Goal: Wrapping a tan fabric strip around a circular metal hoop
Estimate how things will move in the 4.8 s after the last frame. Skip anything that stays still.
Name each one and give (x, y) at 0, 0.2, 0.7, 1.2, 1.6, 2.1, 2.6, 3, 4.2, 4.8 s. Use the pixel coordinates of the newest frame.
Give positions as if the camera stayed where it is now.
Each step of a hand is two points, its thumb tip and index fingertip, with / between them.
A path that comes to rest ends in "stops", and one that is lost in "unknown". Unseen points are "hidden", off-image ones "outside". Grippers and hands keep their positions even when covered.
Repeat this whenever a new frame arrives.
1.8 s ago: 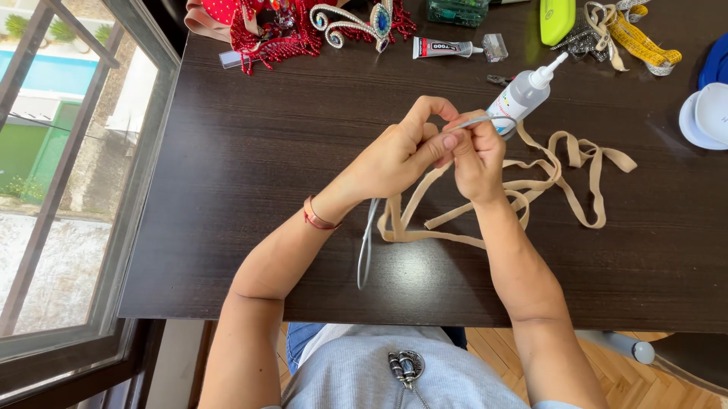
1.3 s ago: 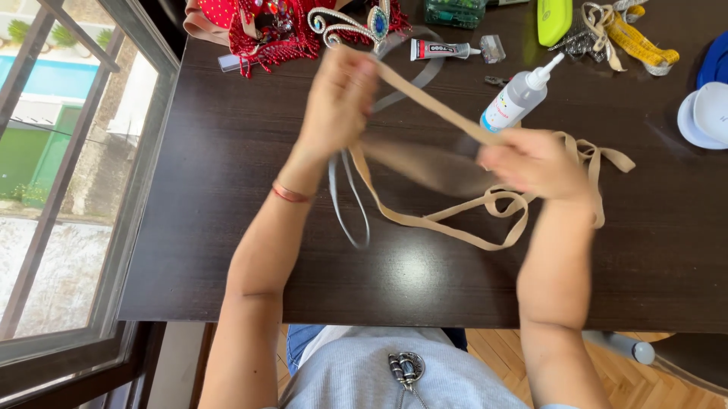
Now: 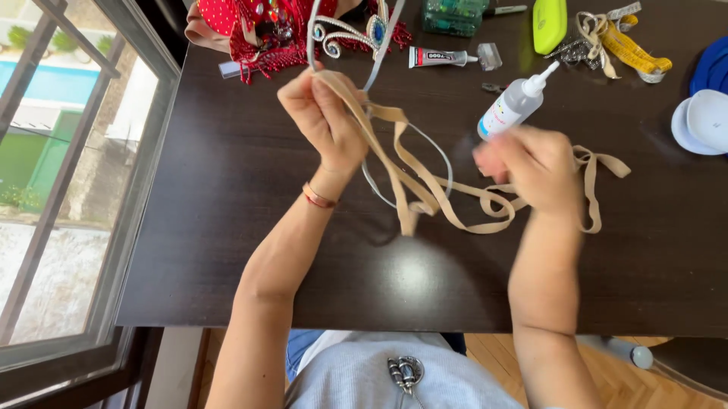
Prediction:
silver wire double-hoop frame: (369, 108) (402, 125) (386, 115) (425, 139) (423, 140) (362, 106) (277, 91) (374, 127) (324, 100) (380, 122)
long tan fabric strip: (415, 182) (416, 199) (399, 180) (402, 210) (404, 206) (415, 139) (537, 166) (467, 195) (468, 157) (461, 144)
left hand: (319, 81)/(321, 74) (346, 100)/(352, 86) (341, 90)/(345, 72) (369, 97)/(380, 84) (380, 93)/(390, 84) (350, 60)/(355, 63) (257, 39)/(264, 45) (378, 87)/(383, 84) (330, 54)/(329, 58) (403, 87)/(398, 82)
right hand: (483, 150)/(479, 162) (418, 151)/(422, 118) (444, 184)/(437, 184) (428, 143)/(422, 147) (434, 139)/(428, 142) (573, 137)/(575, 132) (698, 149)/(722, 145) (451, 130)/(466, 89) (633, 137)/(646, 116) (401, 149)/(396, 145)

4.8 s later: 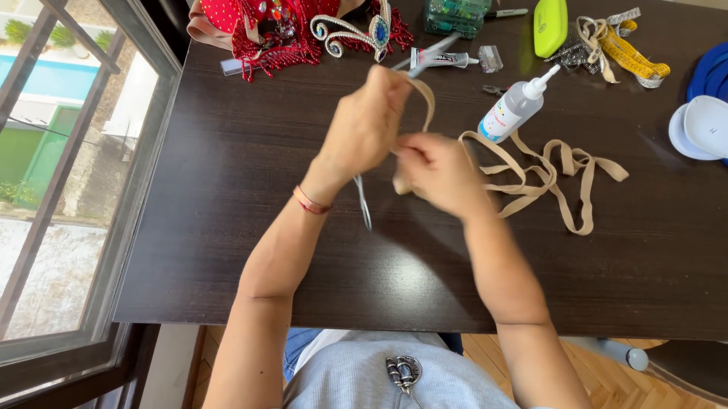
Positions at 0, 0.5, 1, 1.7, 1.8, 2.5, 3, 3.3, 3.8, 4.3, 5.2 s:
silver wire double-hoop frame: (381, 125) (372, 128) (383, 135) (385, 163) (378, 162) (389, 171) (396, 158) (385, 157) (384, 180) stops
long tan fabric strip: (461, 148) (443, 192) (448, 201) (445, 201) (446, 203) (441, 205) (439, 204) (437, 203) (442, 197) (455, 192) (391, 195)
left hand: (404, 91)/(399, 85) (400, 89)/(394, 90) (415, 101)/(414, 98) (420, 124)/(424, 112) (411, 119)/(417, 113) (413, 158)/(428, 113) (437, 135)/(436, 120) (430, 118)/(430, 120) (419, 123)/(422, 130) (416, 114)/(422, 122) (417, 108)/(408, 119)
right hand: (401, 152)/(396, 147) (540, 141)/(524, 109) (445, 123)/(425, 124) (427, 129)/(425, 112) (424, 138)/(424, 104) (434, 131)/(429, 111) (430, 128)/(436, 119) (424, 139)/(432, 121) (535, 115)/(493, 108) (473, 140)/(469, 125) (421, 152)/(451, 112)

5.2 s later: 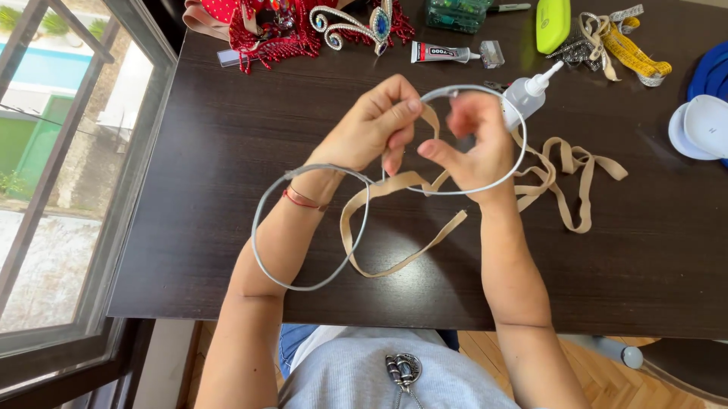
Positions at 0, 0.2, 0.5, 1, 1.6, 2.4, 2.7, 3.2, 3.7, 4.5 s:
silver wire double-hoop frame: (381, 180) (380, 181) (357, 164) (366, 162) (364, 166) (386, 198) (394, 184) (381, 92) (367, 121) (368, 145)
long tan fabric strip: (392, 193) (392, 192) (452, 178) (434, 198) (470, 177) (469, 197) (467, 197) (463, 192) (470, 207) (487, 187)
left hand: (421, 104)/(411, 115) (420, 108)/(422, 113) (385, 83)/(379, 92) (395, 78)/(389, 91) (397, 86)/(394, 96) (439, 137)/(445, 131) (420, 131)/(438, 120) (311, 94)/(380, 91) (439, 150)/(446, 114) (430, 112)/(416, 98)
right hand: (424, 150)/(455, 109) (402, 197)/(391, 149) (511, 164)/(517, 163) (443, 182)/(428, 165) (513, 163)/(509, 118) (441, 146)/(437, 133) (455, 131)/(450, 129) (443, 122)/(436, 123) (450, 119)/(441, 142) (436, 110)/(417, 120)

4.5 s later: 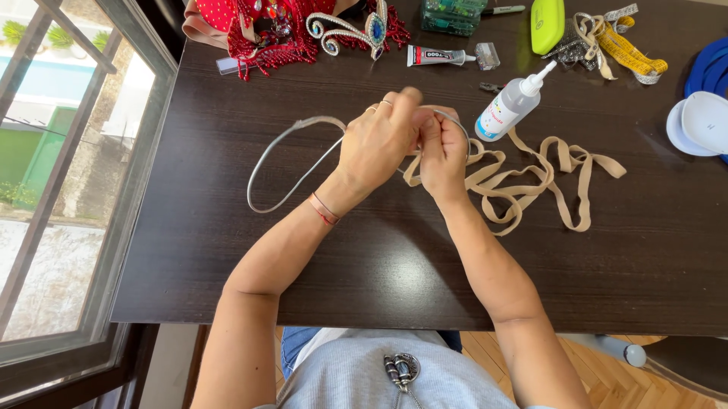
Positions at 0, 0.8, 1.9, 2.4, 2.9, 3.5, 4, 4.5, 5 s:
silver wire double-hoop frame: (364, 148) (350, 148) (352, 137) (361, 141) (353, 111) (362, 119) (335, 133) (351, 153) (351, 161)
long tan fabric strip: (483, 187) (481, 193) (467, 198) (452, 198) (440, 189) (443, 197) (427, 195) (431, 197) (431, 202)
left hand: (425, 114)/(411, 101) (412, 99)/(385, 99) (408, 84)/(386, 90) (419, 88)/(411, 115) outside/(386, 26) (436, 143)/(435, 120) (405, 91)/(404, 86) (418, 114)/(418, 112) (413, 110)/(416, 112)
right hand: (430, 112)/(412, 122) (426, 121)/(405, 105) (413, 96)/(408, 79) (420, 125)/(413, 115) (428, 126)/(417, 133) (436, 132)/(425, 140) (410, 162)/(421, 112) (441, 112)/(430, 115) (455, 120)/(427, 117)

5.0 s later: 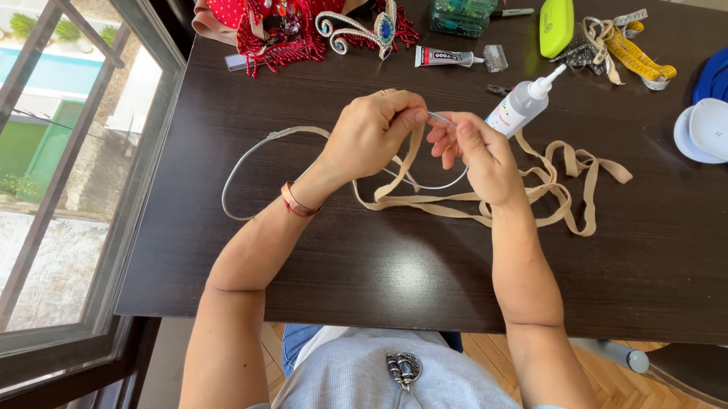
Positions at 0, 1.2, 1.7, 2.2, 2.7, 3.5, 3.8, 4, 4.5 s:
silver wire double-hoop frame: (358, 161) (301, 124) (376, 160) (370, 160) (365, 174) (366, 135) (364, 129) (365, 123) (369, 132)
long tan fabric strip: (438, 204) (479, 183) (508, 187) (476, 183) (435, 174) (442, 191) (437, 201) (432, 197) (425, 182)
left hand: (421, 112)/(425, 114) (332, 47)/(338, 59) (432, 104)/(418, 103) (426, 99)/(419, 107) (445, 110)/(427, 157) (448, 172)/(456, 146) (431, 163)/(438, 134) (444, 167)/(442, 140) (433, 129)/(434, 124)
right hand: (464, 123)/(435, 119) (652, 138)/(685, 136) (430, 116)/(424, 106) (432, 125)/(430, 114) (436, 158)/(436, 151) (442, 149)/(435, 164) (447, 150)/(436, 157) (445, 154)/(435, 157) (437, 129)/(429, 137)

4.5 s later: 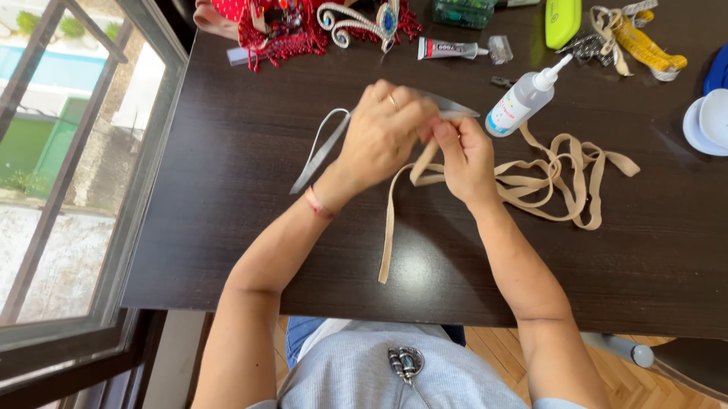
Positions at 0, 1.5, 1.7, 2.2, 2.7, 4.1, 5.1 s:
silver wire double-hoop frame: (370, 125) (363, 167) (362, 167) (369, 184) (363, 108) (389, 66) (405, 60)
long tan fabric strip: (427, 176) (386, 206) (385, 206) (370, 212) (359, 211) (395, 229) (378, 230)
left hand: (434, 122)/(436, 117) (438, 110)/(427, 114) (430, 93)/(419, 111) (388, 29)/(376, 81) (459, 150)/(445, 102) (425, 95)/(386, 92) (422, 134)/(402, 136)
right hand: (439, 122)/(431, 130) (428, 132)/(425, 105) (432, 133)/(429, 123) (436, 153)/(430, 158) (443, 133)/(437, 150) (454, 126)/(445, 133) (464, 114)/(450, 124)

